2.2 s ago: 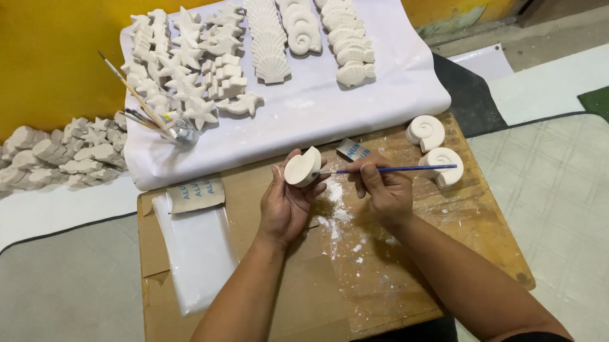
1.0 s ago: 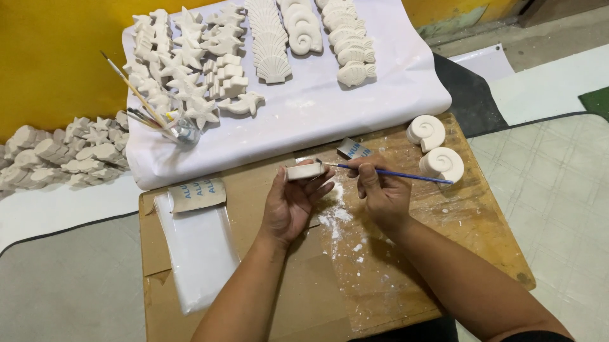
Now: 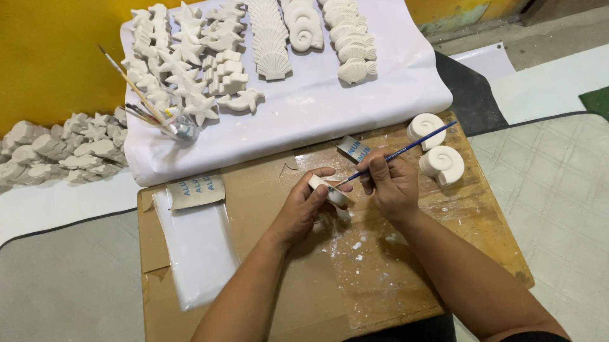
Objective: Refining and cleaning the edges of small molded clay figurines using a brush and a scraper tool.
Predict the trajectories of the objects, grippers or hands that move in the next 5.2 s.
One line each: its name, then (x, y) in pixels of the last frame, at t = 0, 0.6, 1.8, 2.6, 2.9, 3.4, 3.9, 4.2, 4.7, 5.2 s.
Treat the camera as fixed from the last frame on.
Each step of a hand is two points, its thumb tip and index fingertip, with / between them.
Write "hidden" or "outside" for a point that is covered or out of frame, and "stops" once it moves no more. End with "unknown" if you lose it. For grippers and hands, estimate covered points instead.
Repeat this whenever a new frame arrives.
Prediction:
white spiral shell figurine: (328, 191) (337, 201) (330, 163) (322, 175) (324, 175) (302, 162) (297, 161) (300, 162) stops
blue paintbrush: (395, 154) (395, 154) (366, 202) (366, 202) (366, 202) (349, 181) (351, 171) (381, 150) (377, 172) (371, 178)
left hand: (328, 187)/(338, 171) (354, 222)/(345, 185) (288, 170)/(307, 157) (306, 177)/(310, 161) (309, 175)/(323, 171) (279, 166)/(298, 157) (275, 167)/(293, 155) (277, 167)/(296, 157) stops
right hand: (377, 156)/(359, 170) (375, 152)/(359, 164) (340, 167)/(338, 163) (329, 179)/(330, 169) (338, 164)/(343, 154) (351, 190)/(360, 193) (354, 181)/(355, 170) (358, 156)/(362, 151) (359, 165)/(350, 159) (352, 170)/(345, 172)

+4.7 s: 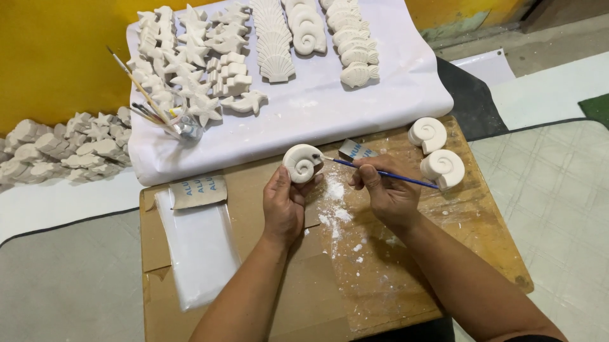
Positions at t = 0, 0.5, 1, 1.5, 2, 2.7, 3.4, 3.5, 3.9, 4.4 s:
blue paintbrush: (379, 172) (373, 178) (368, 185) (372, 181) (374, 185) (373, 189) (376, 188) (370, 190) (374, 178) (386, 162)
left hand: (281, 167)/(299, 158) (284, 168)/(300, 159) (287, 170)/(300, 158) (294, 173)/(310, 162) (290, 169)/(305, 157) (291, 171)/(306, 160) (294, 172)/(306, 159) (296, 173)/(306, 160) (298, 175)/(306, 159) (289, 173)/(306, 159)
right hand: (361, 165)/(352, 160) (354, 170)/(347, 172) (348, 180)/(342, 189) (357, 177)/(345, 173) (356, 177)/(350, 180) (357, 183)/(350, 184) (355, 181)/(347, 184) (351, 184)/(343, 185) (357, 174)/(348, 179) (390, 154)/(369, 160)

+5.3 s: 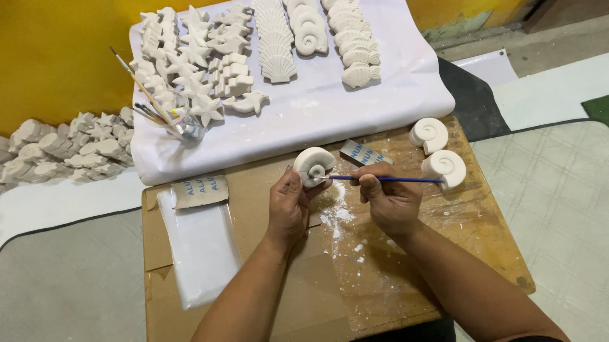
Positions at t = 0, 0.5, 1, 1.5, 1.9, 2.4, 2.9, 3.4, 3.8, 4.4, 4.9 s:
white spiral shell figurine: (314, 166) (315, 166) (315, 166) (306, 166) (322, 178) (350, 176) (443, 123) (440, 126) (437, 126) (424, 138) (424, 138)
white spiral shell figurine: (311, 41) (311, 41) (311, 41) (311, 41) (311, 41) (311, 41) (311, 41) (311, 41) (311, 41) (311, 41) (310, 57)
blue paintbrush: (381, 179) (374, 193) (381, 183) (355, 183) (358, 188) (361, 194) stops
left hand: (294, 172)/(309, 159) (297, 174)/(306, 158) (298, 175)/(307, 159) (286, 170)/(301, 159) (315, 178)/(311, 158) (307, 179)/(311, 157) (309, 177)/(316, 157) (311, 179)/(319, 159) (313, 179)/(320, 160) (313, 181)/(320, 174) (312, 197)/(322, 202)
right hand: (365, 173)/(353, 174) (353, 185)/(348, 182) (362, 178)/(352, 183) (342, 181)/(358, 190) (323, 205)/(326, 154) (336, 196)/(343, 156) (419, 131)/(449, 116) (419, 135)/(447, 118) (420, 142)/(449, 119) (332, 107)/(342, 80) (300, 72)/(322, 44)

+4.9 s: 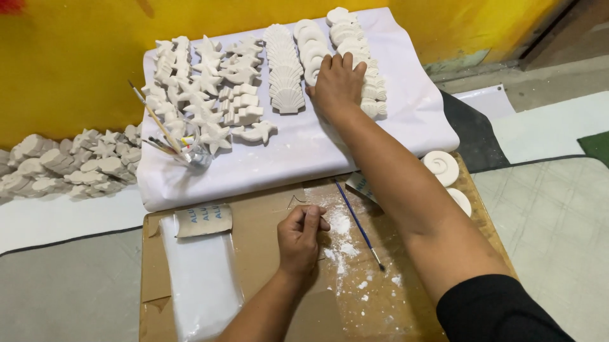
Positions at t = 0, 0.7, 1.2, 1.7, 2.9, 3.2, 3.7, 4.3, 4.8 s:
white spiral shell figurine: (317, 73) (293, 192) (288, 189) (309, 199) (317, 197) (299, 199) (297, 199) (306, 206) (305, 202)
folded sandpaper with blue lettering: (359, 185) (359, 185) (349, 171) (355, 170) (359, 179) (359, 179) (352, 164) (320, 200) (319, 211)
left hand: (315, 210)/(325, 215) (263, 183)/(298, 179) (262, 181)/(303, 166) (336, 215)/(298, 174) (296, 190)/(329, 178) (277, 185)/(311, 176) (278, 184)/(307, 175) (287, 186)/(315, 180) (278, 187)/(311, 168)
right hand: (307, 87)/(328, 62) (290, 212)/(297, 167) (350, 184)/(354, 166) (352, 181)/(361, 160) (325, 195)/(321, 204) (334, 194)/(340, 195) (357, 174)/(362, 179) (315, 214)/(318, 186) (310, 226)/(309, 190)

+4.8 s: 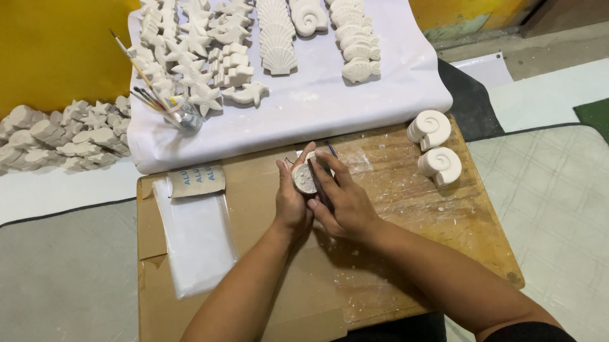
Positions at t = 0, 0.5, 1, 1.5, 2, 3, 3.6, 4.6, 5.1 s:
white spiral shell figurine: (306, 178) (307, 172) (304, 171) (312, 177) (318, 166) (313, 175) (311, 176) (311, 177) (314, 167)
folded sandpaper with blue lettering: (320, 181) (348, 162) (315, 171) (321, 165) (307, 181) hidden hidden (315, 160) (306, 180)
left hand: (279, 162)/(312, 144) (277, 160)/(316, 146) (282, 163)/(312, 148) (295, 171)/(323, 155) (295, 166)/(323, 152) (297, 169)/(326, 155) (294, 169)/(319, 152) (295, 170)/(324, 155) (292, 169)/(317, 150)
right hand: (311, 201)/(311, 164) (367, 160)/(349, 153) (312, 205)/(304, 168) (324, 183)/(316, 150) (310, 206)/(302, 172) (318, 195)/(309, 162) (317, 196)/(307, 165) (325, 184)/(313, 153) (318, 201)/(306, 173)

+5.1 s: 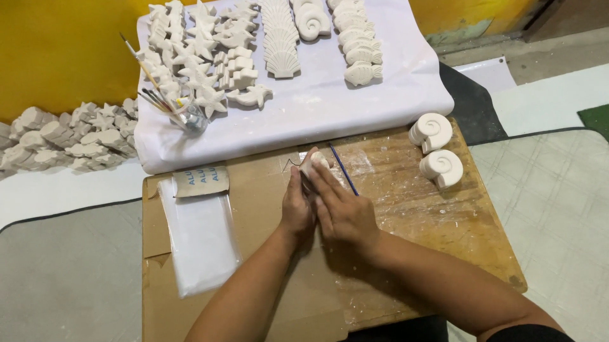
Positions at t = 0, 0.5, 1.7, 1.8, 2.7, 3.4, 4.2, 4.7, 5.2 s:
folded sandpaper with blue lettering: (307, 181) (314, 174) (311, 170) (312, 166) (310, 172) (308, 169) (311, 167) (307, 181) (312, 167)
left hand: (294, 171)/(318, 152) (296, 179)/(323, 163) (300, 168)/(313, 147) (301, 170)/(314, 147) (297, 167)/(315, 146) (299, 167)/(316, 147) (300, 166)/(313, 144) (293, 164)/(306, 141) (305, 168)/(317, 148)
right hand: (319, 202)/(307, 174) (321, 195)/(312, 165) (318, 193)/(310, 163) (318, 192)/(311, 162) (319, 195)/(309, 166) (318, 192)/(308, 166) (320, 187)/(310, 162) (315, 207)/(304, 179) (324, 189)/(313, 162)

